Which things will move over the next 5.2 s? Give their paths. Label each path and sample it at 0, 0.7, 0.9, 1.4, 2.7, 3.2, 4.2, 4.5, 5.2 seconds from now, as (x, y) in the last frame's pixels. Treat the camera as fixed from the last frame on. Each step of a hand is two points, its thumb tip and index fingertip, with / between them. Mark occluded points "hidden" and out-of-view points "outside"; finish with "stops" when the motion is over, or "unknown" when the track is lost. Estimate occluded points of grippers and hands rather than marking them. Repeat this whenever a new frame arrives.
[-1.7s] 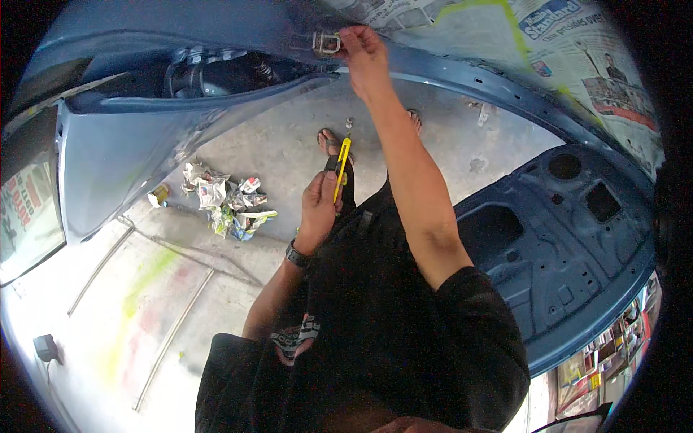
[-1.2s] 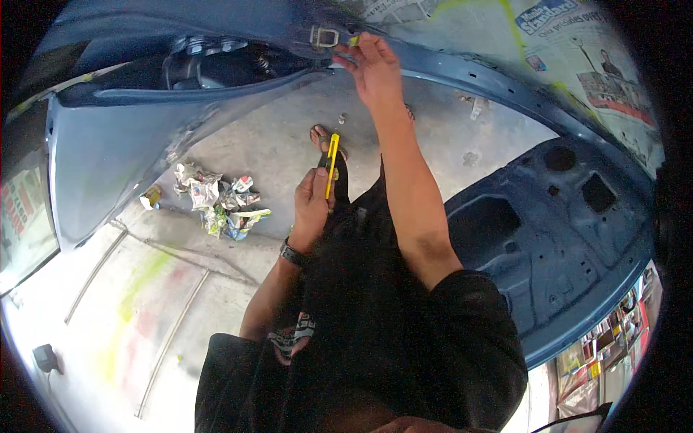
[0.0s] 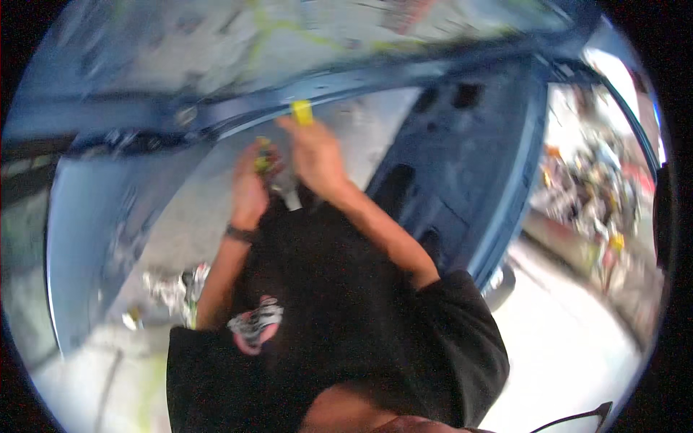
yellow utility knife: (302, 113) (264, 155) (266, 158) (270, 175) (526, 315) (537, 301) (549, 304) (538, 309) (554, 287)
blue car door with bare inner panel: (455, 173) (455, 173) (455, 173) (455, 173) (440, 209) (464, 219) (478, 208) (473, 217) (483, 194)
wad of yellow-green masking tape: (263, 158) (249, 161) (252, 163) (260, 170) (269, 204) (241, 200) (304, 188) (346, 170) (406, 154)
left hand: (252, 149)/(268, 147) (244, 142)/(257, 144) (249, 141)/(261, 150) (245, 149)/(280, 153) (270, 198)/(277, 197) (224, 175)/(242, 188) (306, 190)/(309, 182) (344, 179)/(347, 165) (418, 148)/(407, 149)
right hand: (301, 138)/(287, 118) (269, 183)/(261, 160) (270, 185)/(262, 156) (275, 202)/(263, 173) (512, 316)/(517, 315) (529, 300)/(529, 303) (543, 301)/(545, 303) (531, 305)/(540, 304) (544, 289)/(543, 285)

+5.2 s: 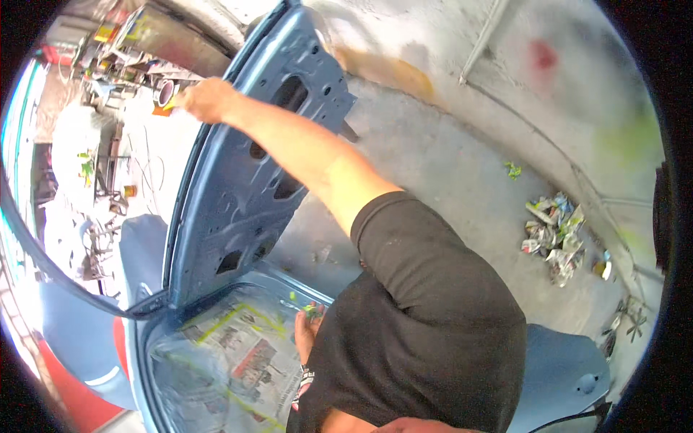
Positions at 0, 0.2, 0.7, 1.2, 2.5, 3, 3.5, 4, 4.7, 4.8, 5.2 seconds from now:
yellow utility knife: (170, 104) (168, 106) (160, 120) (174, 125) (175, 110) (160, 140) (173, 98) (170, 89) (168, 95) (168, 91) (170, 81)
blue car door with bare inner panel: (249, 173) (257, 150) (270, 130) (258, 145) (245, 192) (243, 199) (253, 181) (257, 166) (252, 154) (252, 152) (255, 149)
wad of yellow-green masking tape: (310, 310) (306, 288) (328, 237) (324, 231) (373, 255) (324, 267) (285, 279) (259, 276) (230, 265) (233, 263) (233, 278)
left hand: (299, 313)/(307, 310) (307, 288)/(305, 285) (326, 243)/(327, 238) (317, 236)/(321, 231) (377, 256)/(379, 251) (318, 268)/(311, 263) (277, 277)/(273, 271) (257, 279)/(258, 274) (228, 267)/(234, 262) (233, 265)/(239, 261) (234, 284)/(234, 280)
right hand: (186, 106)/(188, 103) (178, 113)/(181, 111) (176, 128)/(177, 120) (198, 122)/(192, 115) (185, 112)/(188, 105) (166, 145)/(170, 135) (179, 110)/(183, 95) (179, 100)/(189, 85) (175, 105)/(183, 89) (176, 102)/(185, 85) (180, 93)/(189, 75)

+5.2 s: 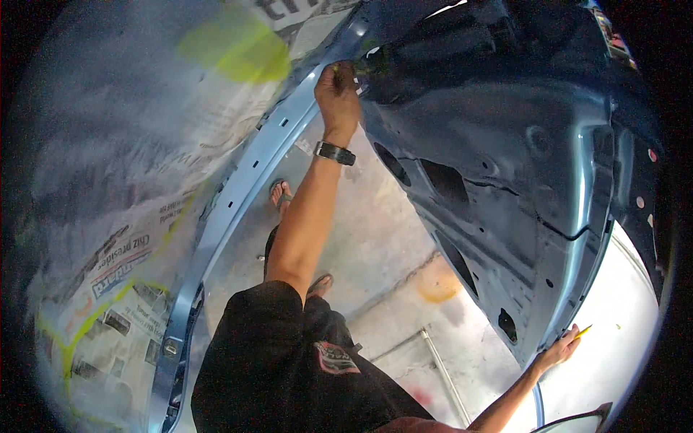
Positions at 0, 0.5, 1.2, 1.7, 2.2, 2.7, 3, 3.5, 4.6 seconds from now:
blue car door with bare inner panel: (496, 206) (499, 204) (492, 200) (499, 198) (506, 198) (509, 198) (510, 200) (503, 195) (504, 194)
wad of yellow-green masking tape: (358, 70) (350, 83) (347, 90) (357, 83) (365, 80) (369, 75) (367, 78) hidden hidden
left hand: (345, 67)/(352, 66) (356, 86)/(355, 85) (356, 84)/(353, 85) (363, 77)/(361, 81) (376, 77)/(376, 67) (376, 75)/(376, 70) (377, 79)/(376, 69) (392, 63)/(378, 70) (385, 63)/(379, 65)

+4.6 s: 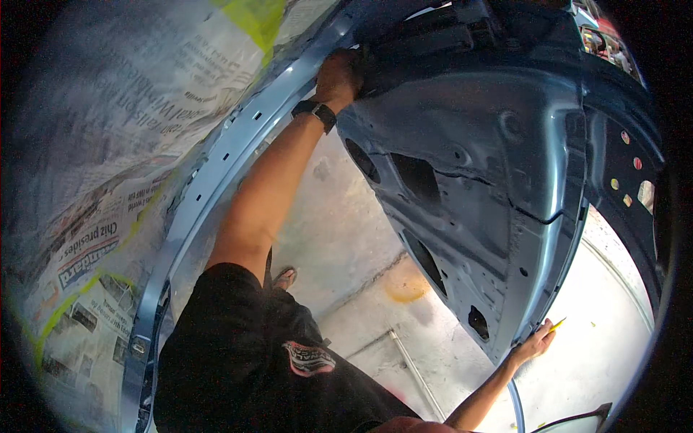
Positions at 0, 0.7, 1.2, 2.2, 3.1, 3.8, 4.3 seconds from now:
blue car door with bare inner panel: (474, 195) (484, 202) (485, 206) (494, 215) stops
left hand: (366, 61)/(359, 63) (357, 71)/(357, 63) (359, 75)/(358, 66) (356, 73)/(362, 61) stops

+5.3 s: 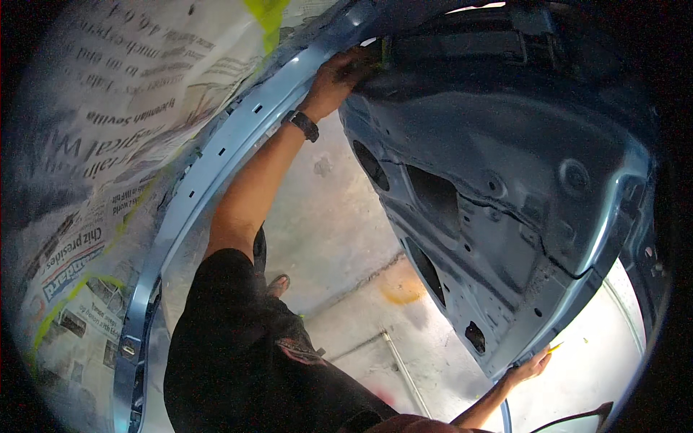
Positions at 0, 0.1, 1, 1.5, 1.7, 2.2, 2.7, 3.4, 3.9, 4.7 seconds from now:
blue car door with bare inner panel: (498, 225) (498, 224) (499, 220) (497, 218) (500, 217) (505, 217) (498, 212) (496, 215) (489, 209) (483, 205)
wad of yellow-green masking tape: (353, 70) (354, 69) (365, 65) (350, 70) (356, 68) (340, 65) (350, 76) (369, 76) (355, 70) (356, 69)
left hand: (368, 67)/(370, 57) (371, 69)/(371, 58) (372, 62)/(376, 61) (367, 72)/(367, 58) (372, 72)/(372, 61) (353, 63)/(358, 53) (371, 57)/(366, 67) (384, 67)/(379, 64) (376, 58)/(362, 63) (360, 72)/(357, 70)

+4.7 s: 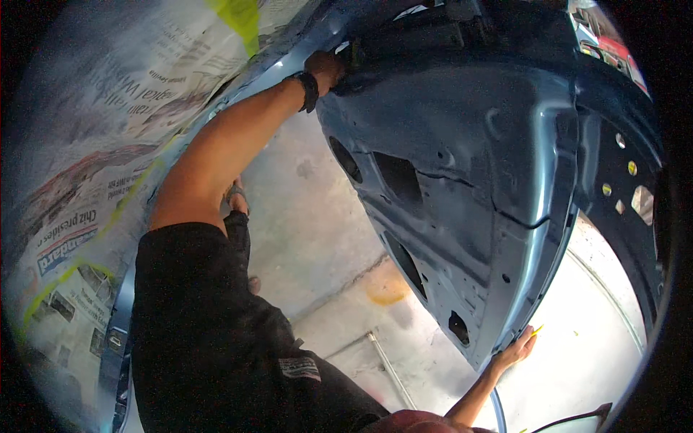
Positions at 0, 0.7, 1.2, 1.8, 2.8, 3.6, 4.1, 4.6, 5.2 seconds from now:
blue car door with bare inner panel: (458, 197) (467, 202) (468, 201) (467, 201) (467, 201) (474, 189) (455, 182) stops
left hand: (336, 75)/(334, 74) (338, 73)/(348, 63) (342, 62)/(346, 54) (338, 66)/(342, 53) (348, 64)/(354, 54) (338, 68)/(338, 61) (361, 56)/(339, 60) (373, 50)/(364, 41) (317, 59)/(318, 64)

